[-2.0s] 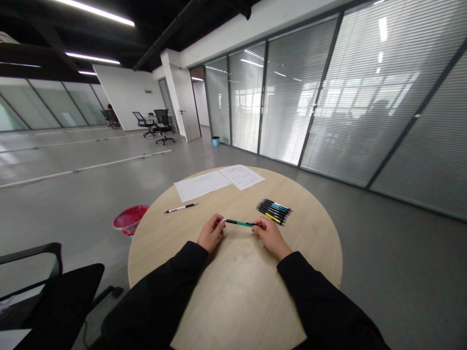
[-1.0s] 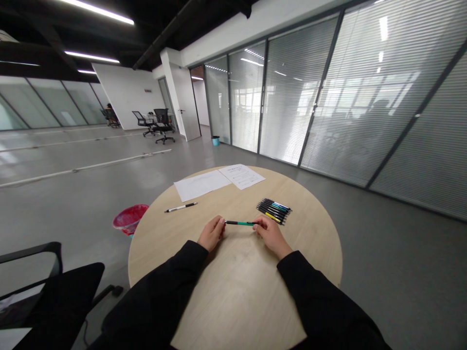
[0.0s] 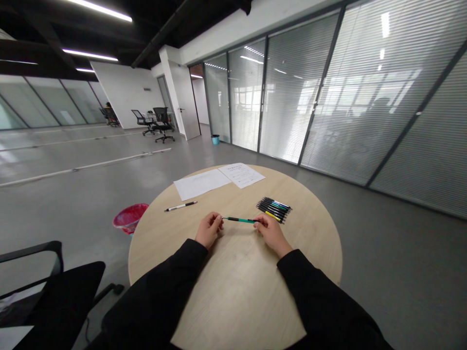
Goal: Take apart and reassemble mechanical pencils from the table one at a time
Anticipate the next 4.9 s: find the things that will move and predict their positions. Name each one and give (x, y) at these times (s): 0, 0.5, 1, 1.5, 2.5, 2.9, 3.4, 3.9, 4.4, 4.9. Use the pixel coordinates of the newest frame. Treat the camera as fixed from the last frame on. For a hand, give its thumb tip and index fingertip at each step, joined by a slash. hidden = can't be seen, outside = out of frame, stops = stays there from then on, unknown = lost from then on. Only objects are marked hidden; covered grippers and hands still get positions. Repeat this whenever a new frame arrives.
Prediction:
thin dark refill: (225, 218) (224, 217) (220, 213) (221, 215) (224, 219) (229, 221) (234, 224) (239, 226) stops
left hand: (224, 215)/(222, 222) (221, 215)/(219, 217) (212, 212)/(209, 214) (213, 212)/(210, 215) (219, 215)/(216, 218) (222, 216)/(218, 219) (224, 218)/(220, 221) (218, 214)/(213, 217) (226, 221)/(222, 223) (234, 228)/(231, 230)
right hand: (255, 224)/(254, 223) (256, 223)/(255, 222) (261, 217)/(262, 215) (257, 221)/(255, 221) (257, 226)/(251, 225) (252, 230)/(247, 225) (248, 229)/(248, 232) (252, 230)/(252, 234) (251, 234)/(251, 238) (241, 234)/(242, 233)

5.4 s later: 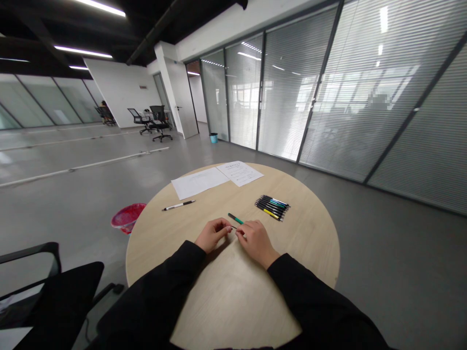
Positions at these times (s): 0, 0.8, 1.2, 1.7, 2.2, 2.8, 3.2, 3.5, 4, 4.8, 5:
green and black pen barrel: (239, 221) (239, 221) (239, 221) (239, 221) (240, 222) (243, 221) (244, 212) stops
left hand: (233, 228)/(231, 230) (222, 228)/(222, 230) (222, 230)/(224, 229) (216, 225)/(220, 223) (215, 224)/(220, 224) (218, 224)/(222, 226) (219, 223)/(221, 225) (220, 223)/(222, 225) (230, 227)/(233, 224) (233, 225)/(232, 229) (235, 225)/(234, 228)
right hand: (238, 232)/(239, 236) (239, 236)/(242, 239) (239, 236)/(242, 239) (256, 223)/(253, 223) (249, 226)/(251, 228) (252, 226)/(253, 228) (254, 220)/(252, 221) stops

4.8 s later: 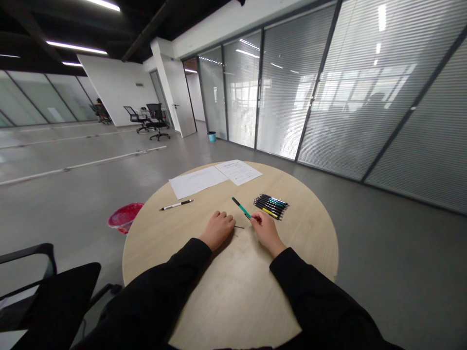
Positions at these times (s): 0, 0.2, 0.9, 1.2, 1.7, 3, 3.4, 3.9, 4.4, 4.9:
green and black pen barrel: (244, 210) (245, 210) (252, 204) (250, 208) (248, 211) (239, 219) stops
thin dark refill: (238, 227) (240, 226) (227, 207) (221, 209) (221, 210) (221, 215) stops
left hand: (232, 225)/(230, 228) (233, 224)/(232, 227) (219, 211)/(222, 212) (215, 212)/(217, 213) (215, 214)/(217, 214) (224, 217)/(223, 215) (224, 217)/(221, 211) (221, 212)/(218, 215) stops
right hand: (252, 219)/(251, 220) (252, 219)/(251, 220) (258, 214)/(257, 213) (258, 216)/(257, 215) (258, 218)/(256, 218) (252, 222)/(249, 220) (251, 224)/(246, 224) stops

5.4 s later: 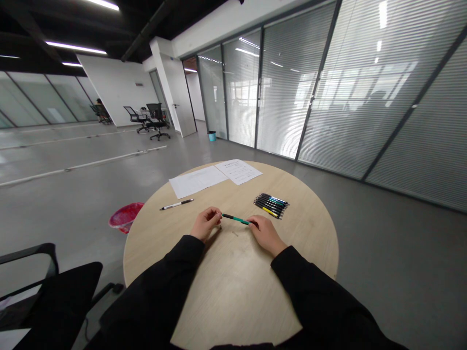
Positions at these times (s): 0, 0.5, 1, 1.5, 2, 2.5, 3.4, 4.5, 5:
green and black pen barrel: (238, 220) (238, 220) (237, 220) (237, 219) (246, 213) (245, 213) (241, 216) stops
small metal spring: (234, 234) (234, 234) (234, 234) (234, 234) (234, 234) (229, 226) (220, 212) (222, 215) (222, 217)
left hand: (223, 215)/(221, 216) (222, 213)/(219, 216) (222, 212)/(219, 217) (220, 210)/(219, 215) (233, 229)/(234, 229) (237, 233)/(234, 238) (217, 214)/(218, 214) (219, 216)/(221, 216) (222, 217)/(223, 217)

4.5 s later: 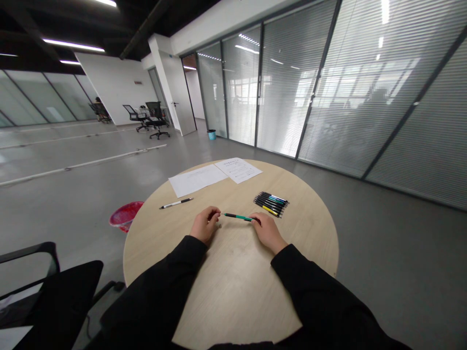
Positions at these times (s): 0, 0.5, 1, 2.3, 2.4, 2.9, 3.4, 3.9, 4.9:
small silver pen tip cone: (220, 226) (220, 226) (220, 226) hidden hidden (220, 221) (216, 215) stops
left hand: (219, 215)/(220, 214) (222, 215)/(222, 216) (222, 215)/(221, 215) (222, 219)/(219, 223) (224, 221)/(218, 226) (221, 217)/(218, 224) (216, 209)/(215, 219) stops

